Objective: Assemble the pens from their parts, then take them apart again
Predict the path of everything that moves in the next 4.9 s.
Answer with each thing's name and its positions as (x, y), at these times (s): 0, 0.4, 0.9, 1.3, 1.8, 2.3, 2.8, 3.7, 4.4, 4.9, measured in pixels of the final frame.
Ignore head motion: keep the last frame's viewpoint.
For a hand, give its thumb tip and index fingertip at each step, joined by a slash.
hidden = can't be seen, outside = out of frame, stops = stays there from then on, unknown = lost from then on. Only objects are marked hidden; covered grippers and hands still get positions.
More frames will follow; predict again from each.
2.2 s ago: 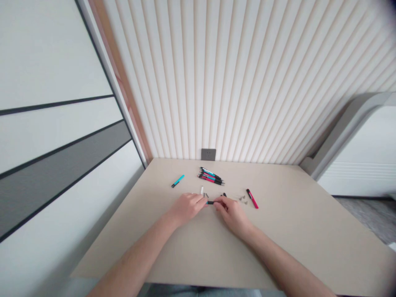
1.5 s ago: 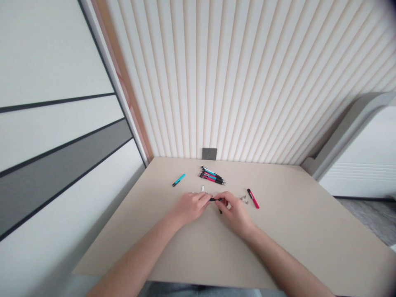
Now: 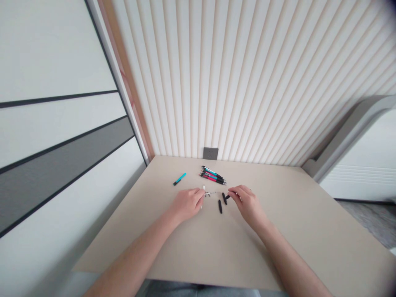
white ink refill: (209, 193) (209, 192) (210, 194) (210, 196) (211, 198) (196, 184) (208, 189) (203, 202) (207, 197) (207, 197)
left hand: (202, 197)/(203, 199) (202, 196)/(203, 198) (201, 195)/(202, 197) (200, 195)/(202, 197) (203, 200)/(203, 203) (190, 187)/(189, 190) (201, 193)/(201, 196) (194, 189)/(195, 193) (202, 190)/(207, 189) (205, 190)/(206, 190)
right hand: (232, 193)/(228, 191) (231, 193)/(230, 194) (226, 194)/(224, 193) (221, 207)/(219, 206) (218, 199)/(215, 196) (216, 194)/(218, 198) (209, 191)/(207, 194) (206, 196)/(204, 191) (203, 205)/(201, 195) (215, 192)/(212, 195)

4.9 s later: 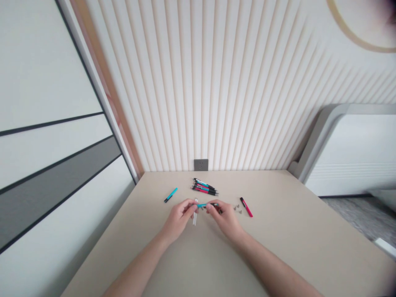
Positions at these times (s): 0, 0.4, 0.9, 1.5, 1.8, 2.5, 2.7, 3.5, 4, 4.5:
turquoise pen barrel with black clip: (202, 205) (206, 208) (207, 206) (210, 220) (210, 221) (210, 223) (208, 221) (189, 200) (179, 202) (171, 205)
left hand: (196, 206)/(198, 205) (204, 216)/(206, 215) (204, 215)/(204, 220) (189, 205)/(190, 206) (191, 208)/(192, 211) (191, 211)/(188, 212) (192, 211)/(189, 209) (185, 204)/(188, 200) (169, 196)/(171, 197) (170, 204)/(179, 200)
right hand: (207, 206)/(205, 210) (211, 201)/(211, 208) (213, 200)/(210, 202) (212, 206)/(211, 196) (211, 207)/(207, 202) (210, 209)/(206, 203) (210, 209)/(207, 201) (205, 212)/(202, 205) (210, 196)/(206, 197) (204, 194)/(204, 193)

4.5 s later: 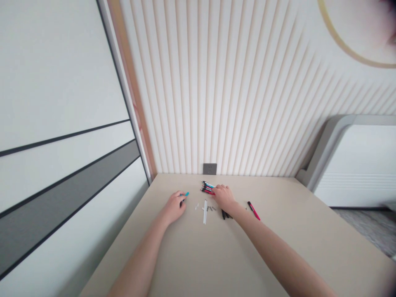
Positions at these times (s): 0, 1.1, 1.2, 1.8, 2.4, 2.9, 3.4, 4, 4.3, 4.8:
red pen barrel with black clip: (254, 211) (254, 211) (254, 211) (254, 211) (254, 211) (254, 211) (254, 207) (253, 203) (222, 206) (218, 205)
red pen with black grip: (211, 192) hidden hidden (213, 187) (229, 197) (219, 203) (213, 201) (197, 184) (200, 189) (206, 198)
turquoise pen barrel with black clip: (183, 202) (187, 201) (187, 201) (189, 201) (191, 200) (194, 197) stops
left hand: (182, 202)/(190, 199) (180, 204)/(188, 201) (181, 204)/(189, 201) (187, 204)/(191, 201) (187, 205)/(192, 196) (208, 211)/(211, 205) (204, 206)/(206, 204) (193, 195)/(194, 194) (210, 213)/(212, 213) (204, 207)/(207, 209)
right hand: (213, 195)/(213, 194) (206, 196)/(203, 198) (211, 193)/(208, 194) (217, 187)/(215, 186) (232, 197)/(235, 187) (224, 203)/(227, 200) (236, 193)/(230, 191) (252, 202)/(249, 201) (232, 197)/(232, 194) (223, 207)/(219, 204)

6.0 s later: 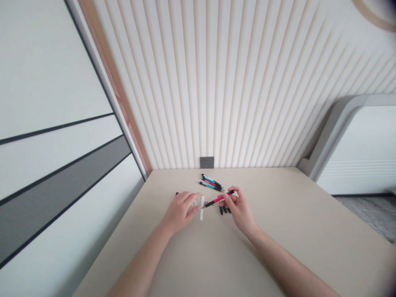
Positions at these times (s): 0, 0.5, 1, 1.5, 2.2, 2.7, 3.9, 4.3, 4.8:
red pen with black grip: (218, 200) (215, 215) (214, 213) (214, 210) (216, 214) (214, 219) (215, 214) (218, 214) (219, 214)
left hand: (199, 205)/(201, 195) (204, 212)/(202, 213) (204, 213)/(202, 218) (203, 212)/(202, 215) (205, 213)/(200, 219) (206, 216)/(204, 217) (203, 213)/(206, 213) (202, 211)/(205, 212) (201, 210)/(202, 207)
right hand: (226, 194)/(229, 192) (215, 207)/(221, 222) (216, 213)/(214, 213) (216, 208)/(218, 218) (215, 216)/(214, 216) (215, 219)/(212, 220) (216, 215)/(207, 213) stops

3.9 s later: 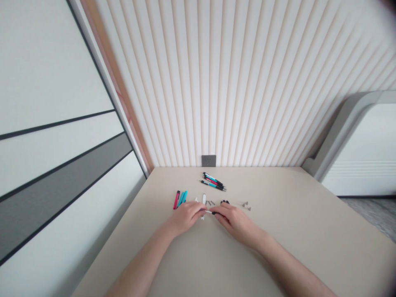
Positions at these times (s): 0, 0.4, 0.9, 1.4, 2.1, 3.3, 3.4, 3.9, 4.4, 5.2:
red pen with black grip: (217, 214) (220, 214) (220, 214) (231, 204) (221, 213) (254, 208) (236, 210) (226, 220) (227, 226) (225, 224)
left hand: (205, 213)/(207, 212) (204, 211)/(206, 211) (202, 209)/(203, 206) (198, 203)/(203, 200) (213, 215)/(213, 199) (213, 215)/(216, 206) (216, 220)/(218, 205) (212, 218)/(215, 216) (214, 222)/(216, 221) (213, 221)/(215, 221)
right hand: (218, 215)/(209, 213) (219, 216)/(210, 212) (221, 216)/(211, 212) (227, 205)/(221, 195) (212, 213)/(212, 213) (251, 208)/(244, 200) (240, 214)/(231, 206) (239, 206)/(234, 209) (255, 210)/(252, 210) (256, 204)/(249, 199)

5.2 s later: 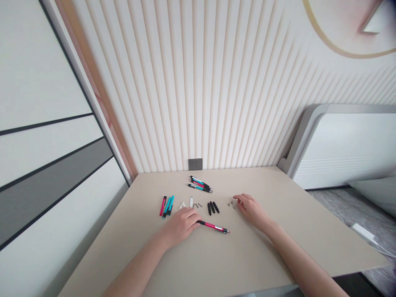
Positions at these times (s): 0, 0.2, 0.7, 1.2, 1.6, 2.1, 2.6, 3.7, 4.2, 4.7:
red pen with black grip: (212, 225) (211, 221) (202, 214) (206, 217) (206, 216) (213, 212) (216, 212) (207, 217) stops
left hand: (200, 224)/(202, 224) (198, 220)/(200, 220) (197, 217)/(199, 215) (198, 220)/(199, 216) (196, 215)/(195, 220) (190, 210)/(193, 206) (188, 208)/(191, 206) (200, 220)/(204, 217) (199, 217)/(201, 215) (200, 218)/(199, 217)
right hand: (240, 203)/(233, 199) (240, 202)/(235, 195) (205, 212)/(206, 220) (206, 219)/(206, 219) (208, 217)/(208, 220) (213, 212)/(210, 213) (214, 213)/(209, 211) (210, 218)/(202, 204) (210, 215)/(206, 218) (209, 215)/(207, 213)

